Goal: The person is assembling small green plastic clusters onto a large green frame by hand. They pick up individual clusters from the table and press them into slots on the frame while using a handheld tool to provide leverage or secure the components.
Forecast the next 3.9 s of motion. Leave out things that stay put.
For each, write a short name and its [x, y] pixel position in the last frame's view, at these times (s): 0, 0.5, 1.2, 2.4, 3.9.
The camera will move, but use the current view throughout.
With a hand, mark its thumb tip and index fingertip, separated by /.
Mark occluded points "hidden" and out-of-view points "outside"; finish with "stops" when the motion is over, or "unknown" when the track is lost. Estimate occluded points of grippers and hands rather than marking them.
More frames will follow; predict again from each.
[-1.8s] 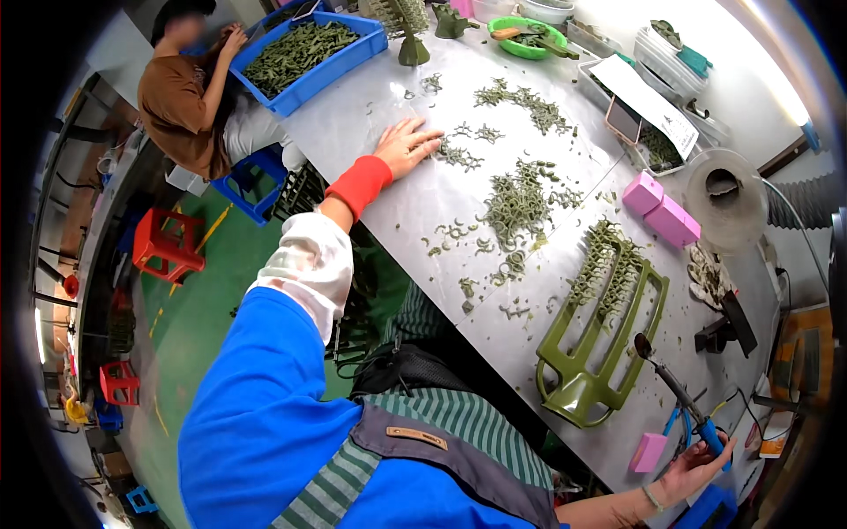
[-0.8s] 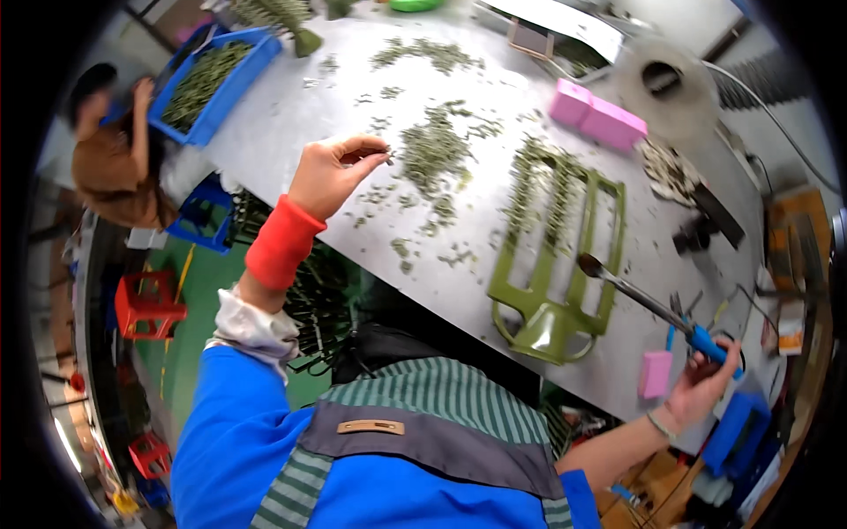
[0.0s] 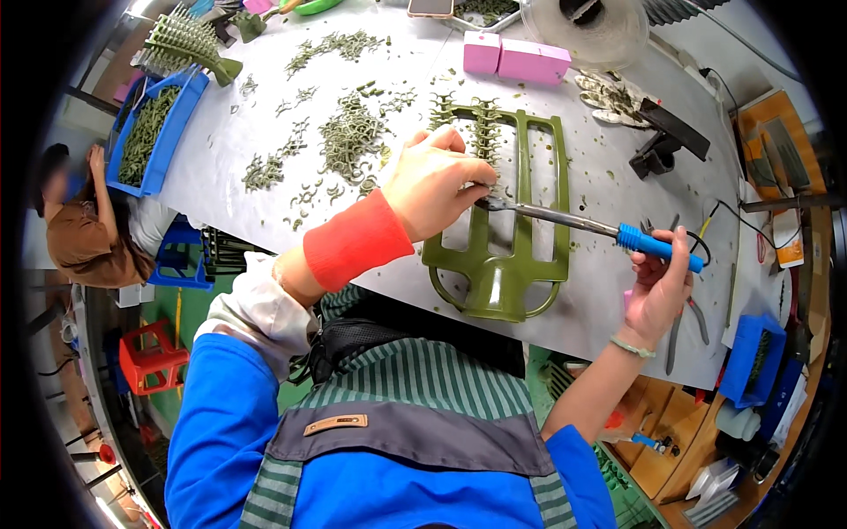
blue-handled soldering iron: [593, 227] [616, 253] [632, 241] [619, 169] [623, 187]
small green plastic cluster: hidden hidden [286, 169] [525, 115] hidden
left hand: [480, 193]/[488, 182] [310, 130]/[300, 132] [283, 180]/[279, 171] [518, 117]/[518, 108] [299, 173]/[287, 167]
right hand: [683, 233]/[660, 237] [719, 263]/[699, 267] [731, 259]/[710, 264] [695, 182]/[675, 183] [715, 207]/[694, 209]

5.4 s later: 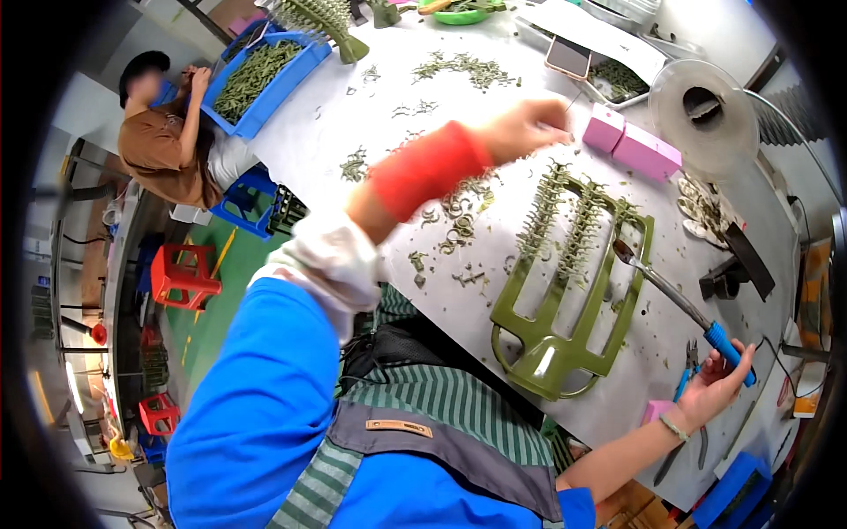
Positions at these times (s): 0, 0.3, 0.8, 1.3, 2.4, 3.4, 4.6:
small green plastic cluster: hidden hidden [434, 146] [627, 220] hidden hidden hidden
left hand: [569, 141]/[569, 136] [363, 170]/[371, 157] [423, 153]/[429, 142] [621, 220]/[626, 211] [356, 149]/[334, 152] [616, 229]/[621, 218] [367, 155]/[356, 146]

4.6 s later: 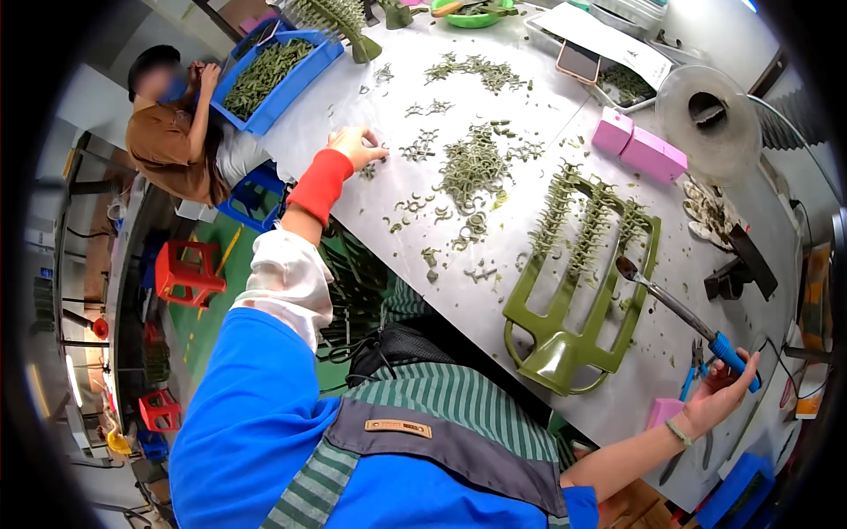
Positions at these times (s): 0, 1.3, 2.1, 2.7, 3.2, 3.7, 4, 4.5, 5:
blue-handled soldering iron: [690, 317] [695, 323] [696, 332] [691, 325] [690, 330] [687, 317] [690, 337] [684, 350] [689, 372]
small green plastic cluster: hidden [618, 232] [644, 242] hidden hidden hidden hidden hidden hidden
small green plastic cluster: hidden hidden hidden [372, 166] [572, 210] [629, 251] [626, 253] hidden hidden
left hand: [382, 154]/[371, 145] [606, 232]/[612, 222] [625, 235]/[631, 222] [371, 175]/[361, 164] [562, 215]/[573, 201] [619, 249]/[625, 245] [618, 254]/[625, 243] [420, 107]/[422, 98] [440, 119]/[449, 113]
right hand: [759, 358]/[741, 352] [758, 359]/[740, 355] [758, 369]/[741, 364] [760, 363]/[743, 359] [759, 367]/[740, 363] [749, 349]/[730, 345] [755, 371]/[738, 368] [755, 390]/[738, 388] [726, 403]/[753, 404]

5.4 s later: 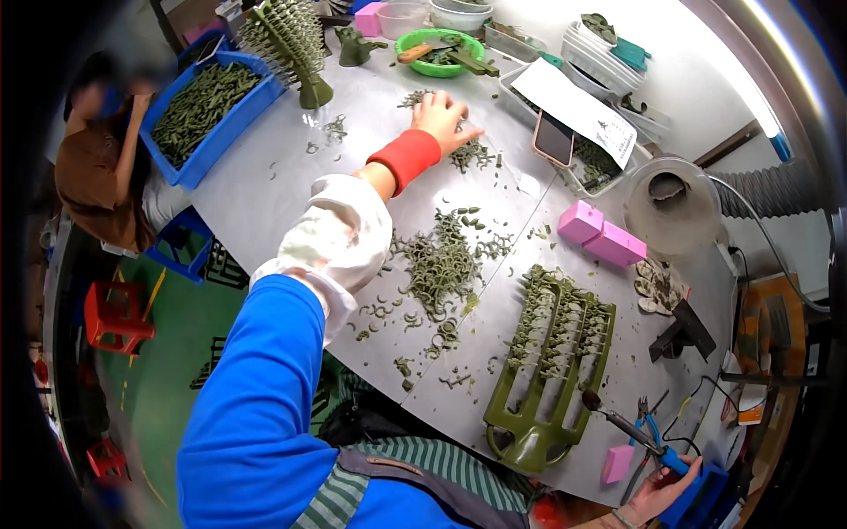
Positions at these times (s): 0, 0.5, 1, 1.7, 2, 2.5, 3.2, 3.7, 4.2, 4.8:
blue-handled soldering iron: [639, 436] [643, 424] [646, 418] [646, 417] [645, 407] [641, 412] [643, 407] [643, 411] [636, 415] [631, 400]
small green plastic cluster: hidden hidden hidden hidden hidden hidden hidden hidden [456, 268] [586, 360]
bunch of green plastic clusters: [466, 148] [394, 171] [292, 261] stops
bunch of green plastic clusters: [416, 101] [416, 101] [416, 101] [387, 162] [325, 231] [311, 206] stops
left hand: [478, 134]/[464, 114] [407, 181]/[415, 160] [410, 157]/[414, 128] [383, 179]/[399, 159] [328, 235]/[341, 203] [441, 264]/[429, 223] [328, 233]/[329, 214] [370, 260]/[380, 245] [443, 277]/[449, 264] [582, 360]/[587, 355]
right hand: [700, 463]/[689, 459] [677, 453]/[701, 447] [674, 448]/[700, 440] [702, 441]/[691, 435] [704, 433]/[690, 430] [698, 436]/[685, 434] [701, 436]/[687, 433] [702, 438]/[689, 435] [698, 441]/[684, 440] [686, 422]/[668, 420]

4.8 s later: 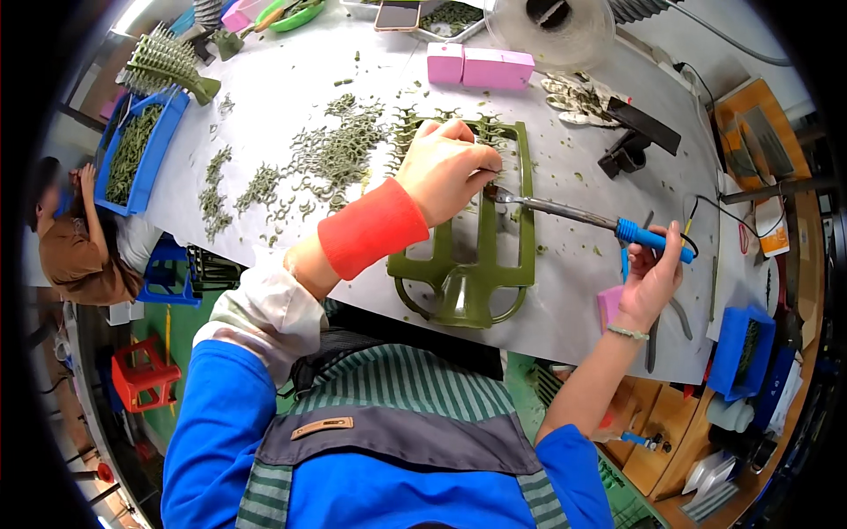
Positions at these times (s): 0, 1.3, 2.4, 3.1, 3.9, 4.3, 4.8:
blue-handled soldering iron: [592, 218] [604, 241] [607, 244] [592, 224] [607, 253] stops
small green plastic cluster: hidden hidden [270, 164] [498, 190] hidden hidden hidden
left hand: [489, 178]/[492, 171] [256, 196]/[254, 182] [266, 169]/[265, 160] [491, 192]/[495, 182] [218, 199]/[213, 200] [241, 226]/[238, 220] [260, 228]/[238, 230]
right hand: [679, 227]/[656, 233] [703, 247]/[682, 252] [705, 252]/[684, 259] [677, 229]/[653, 234] [704, 259]/[684, 266] [711, 259]/[690, 265] [713, 263]/[692, 267]

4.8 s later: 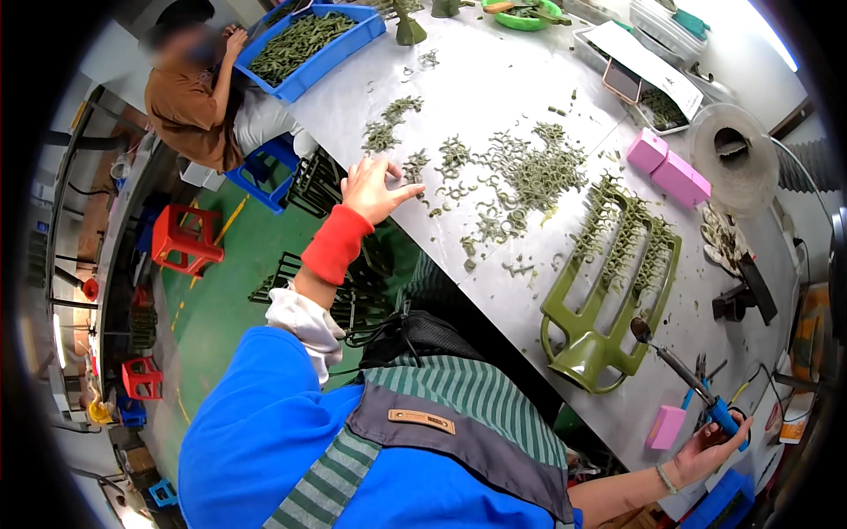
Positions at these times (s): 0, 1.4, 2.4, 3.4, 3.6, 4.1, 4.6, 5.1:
blue-handled soldering iron: [690, 378] [688, 359] [704, 390] [708, 376] [708, 378] stops
left hand: [419, 192]/[393, 179] [637, 293]/[645, 289] [561, 367]/[594, 358] [403, 143]/[400, 138] [383, 117]/[377, 117] [400, 127]/[392, 125] [418, 126]/[420, 120] [429, 128]/[421, 121]
right hand: [752, 423]/[737, 420] [742, 397]/[726, 392] [742, 451]/[731, 444] [724, 432]/[739, 437] [724, 436]/[739, 440] [742, 439]/[733, 431] stops

